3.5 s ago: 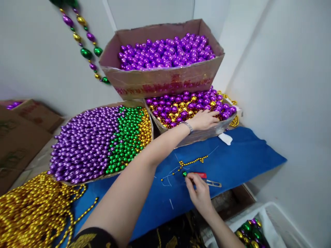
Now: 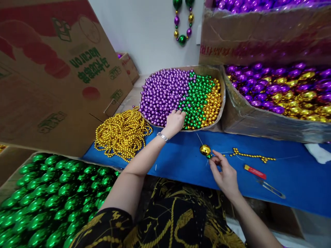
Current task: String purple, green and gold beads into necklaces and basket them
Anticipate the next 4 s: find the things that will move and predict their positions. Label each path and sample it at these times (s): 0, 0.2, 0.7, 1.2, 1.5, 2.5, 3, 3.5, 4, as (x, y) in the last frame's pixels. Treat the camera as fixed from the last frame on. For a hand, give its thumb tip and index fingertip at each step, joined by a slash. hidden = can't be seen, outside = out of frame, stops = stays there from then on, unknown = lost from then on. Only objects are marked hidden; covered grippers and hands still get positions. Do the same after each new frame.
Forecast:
long beading needle: (202, 143) (202, 142) (201, 139) (199, 139) (198, 138) (198, 142) (208, 149) (199, 145) (194, 144)
large gold bead: (205, 149) (206, 150) (204, 146) (202, 144) (202, 144) (201, 148) (205, 153) (202, 157) hidden
small purple bead: hidden hidden hidden (176, 103) (188, 123) (190, 130) (194, 146) (198, 162) (198, 162)
left hand: (183, 117)/(184, 118) (183, 117)/(185, 117) (173, 106)/(174, 104) (177, 106)/(179, 105) (188, 121)/(190, 119) (192, 130)/(189, 127) (204, 145)/(204, 146) (104, 162)/(101, 165) (101, 182)/(95, 186)
right hand: (212, 162)/(212, 152) (212, 161)/(213, 151) (209, 157)/(211, 147) (208, 155)/(209, 145) (209, 156)/(206, 147) (209, 160)/(205, 152) (212, 158)/(209, 147) (206, 154)/(201, 149) (202, 155)/(197, 150)

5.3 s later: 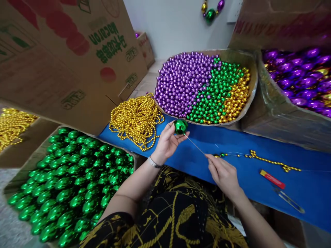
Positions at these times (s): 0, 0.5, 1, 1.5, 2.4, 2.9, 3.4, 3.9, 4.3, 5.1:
long beading needle: (197, 147) (207, 152) (209, 152) (210, 154) (211, 154) (227, 144) (233, 140) (218, 141) (212, 158) (229, 140)
large green bead: (180, 127) (198, 141) (201, 142) (202, 143) (205, 143) (229, 149) (236, 146) (222, 146) (209, 153) (214, 145)
small gold bead: hidden hidden hidden hidden hidden hidden (232, 116) (215, 126) (209, 143) (219, 152)
left hand: (176, 125)/(178, 123) (196, 150)/(195, 133) (199, 150)/(199, 133) (203, 151)/(203, 135) (204, 148)/(206, 135) (229, 115)/(230, 114) (233, 115)/(234, 113) (216, 126)/(216, 122) (212, 144)/(210, 139) (227, 165)/(230, 146)
right hand: (210, 161)/(205, 155) (213, 159)/(208, 156) (215, 160)/(211, 156) (216, 159)/(212, 158) (217, 160)/(212, 158) (232, 160)/(229, 161) (241, 160)/(236, 158) (230, 160)/(226, 157) (214, 162)/(211, 160) (233, 152)/(223, 147)

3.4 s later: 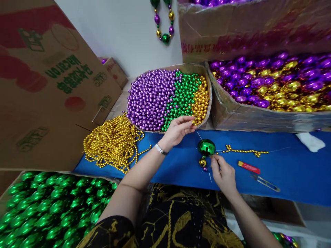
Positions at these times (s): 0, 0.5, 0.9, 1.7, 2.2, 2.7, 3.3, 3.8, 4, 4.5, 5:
long beading needle: (203, 142) (191, 146) (192, 163) (199, 144) (223, 154) (254, 168) (217, 152) (207, 156) (207, 158) (202, 158) (200, 145)
large green bead: (206, 147) (195, 150) (189, 158) (193, 150) (195, 145) (199, 151) stops
small gold bead: (194, 122) (182, 134) (183, 150) (195, 156) (203, 160) stops
large purple bead: hidden hidden hidden hidden hidden hidden (204, 131) (196, 143) (195, 146) (188, 147) (206, 154)
left hand: (194, 121)/(195, 118) (181, 134)/(182, 130) (184, 152)/(183, 146) (205, 166)/(204, 148) (196, 153)/(201, 140) (273, 108)/(274, 102) (204, 127)/(206, 123) (199, 147)/(198, 135) (197, 150)/(196, 138) (190, 151)/(190, 140) (189, 132)/(192, 127)
right hand: (212, 160)/(209, 158) (204, 162)/(201, 160) (195, 166)/(192, 164) (203, 154)/(196, 151) outside (268, 174)/(257, 167) (228, 170)/(223, 164) (214, 168)/(210, 163) (213, 167)/(209, 163) (208, 167)/(203, 162) (210, 164)/(206, 159)

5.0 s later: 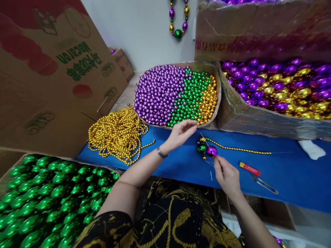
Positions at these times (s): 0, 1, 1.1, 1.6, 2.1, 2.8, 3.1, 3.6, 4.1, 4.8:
long beading needle: (206, 143) (206, 145) (207, 144) (224, 144) (247, 142) (202, 146) (201, 147) (202, 150) stops
large purple bead: (212, 152) (211, 152) (212, 152) (227, 150) (249, 153) (208, 156) (207, 156) (206, 156) (206, 157) (206, 158)
small green bead: hidden (200, 130) (201, 130) (230, 137) (248, 146) (204, 150) (202, 150) stops
large gold bead: hidden hidden hidden hidden hidden (195, 131) (192, 131) (197, 139) (195, 141) (194, 144)
left hand: (197, 128)/(200, 124) (199, 130)/(200, 127) (201, 130)/(201, 127) (231, 136)/(230, 123) (276, 98)/(284, 100) (196, 130)/(195, 125) (193, 131)/(192, 125) (199, 145)/(196, 134) (198, 148)/(193, 136) (195, 148)/(194, 138)
right hand: (215, 161)/(211, 156) (216, 162)/(212, 158) (217, 162)/(212, 158) (232, 160)/(226, 157) (251, 163)/(245, 158) (214, 167)/(210, 162) (213, 166)/(208, 161) stops

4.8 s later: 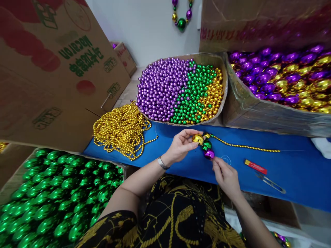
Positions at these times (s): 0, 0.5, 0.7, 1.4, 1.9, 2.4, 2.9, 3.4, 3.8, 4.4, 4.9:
long beading needle: (204, 148) (214, 161) (214, 161) (204, 147) (198, 144) (199, 144) (200, 154) (194, 140) (183, 140) (181, 146) (174, 151)
large purple bead: (209, 155) (214, 152) (215, 152) (206, 151) (204, 151) (204, 151) (203, 158) (197, 156) stops
small green bead: (205, 148) (213, 146) (213, 145) (203, 145) (199, 144) (199, 145) (200, 154) hidden hidden hidden (189, 153)
large gold bead: (198, 140) (211, 138) (211, 138) (199, 138) (193, 137) (193, 137) (196, 150) (194, 146) (193, 154) stops
small purple bead: hidden hidden hidden hidden (184, 123) (187, 130) (193, 147) (193, 154) (194, 160) stops
left hand: (199, 145)/(198, 134) (185, 124)/(189, 117) (175, 115)/(177, 113) (173, 115)/(175, 113) (184, 123)/(185, 121) (186, 130)/(190, 127) (196, 145)/(195, 144) (182, 138)/(185, 135) (105, 179)/(100, 179) (105, 189)/(101, 187) (142, 135)/(149, 130)
right hand: (214, 163)/(210, 159) (214, 158)/(212, 161) (215, 158)/(212, 161) (210, 159)/(206, 159) (208, 159)/(205, 160) (209, 160)/(206, 160) (204, 162)/(206, 147) (198, 147)/(192, 142) (194, 152)/(189, 149) (195, 154)/(189, 152) (190, 166)/(185, 162)

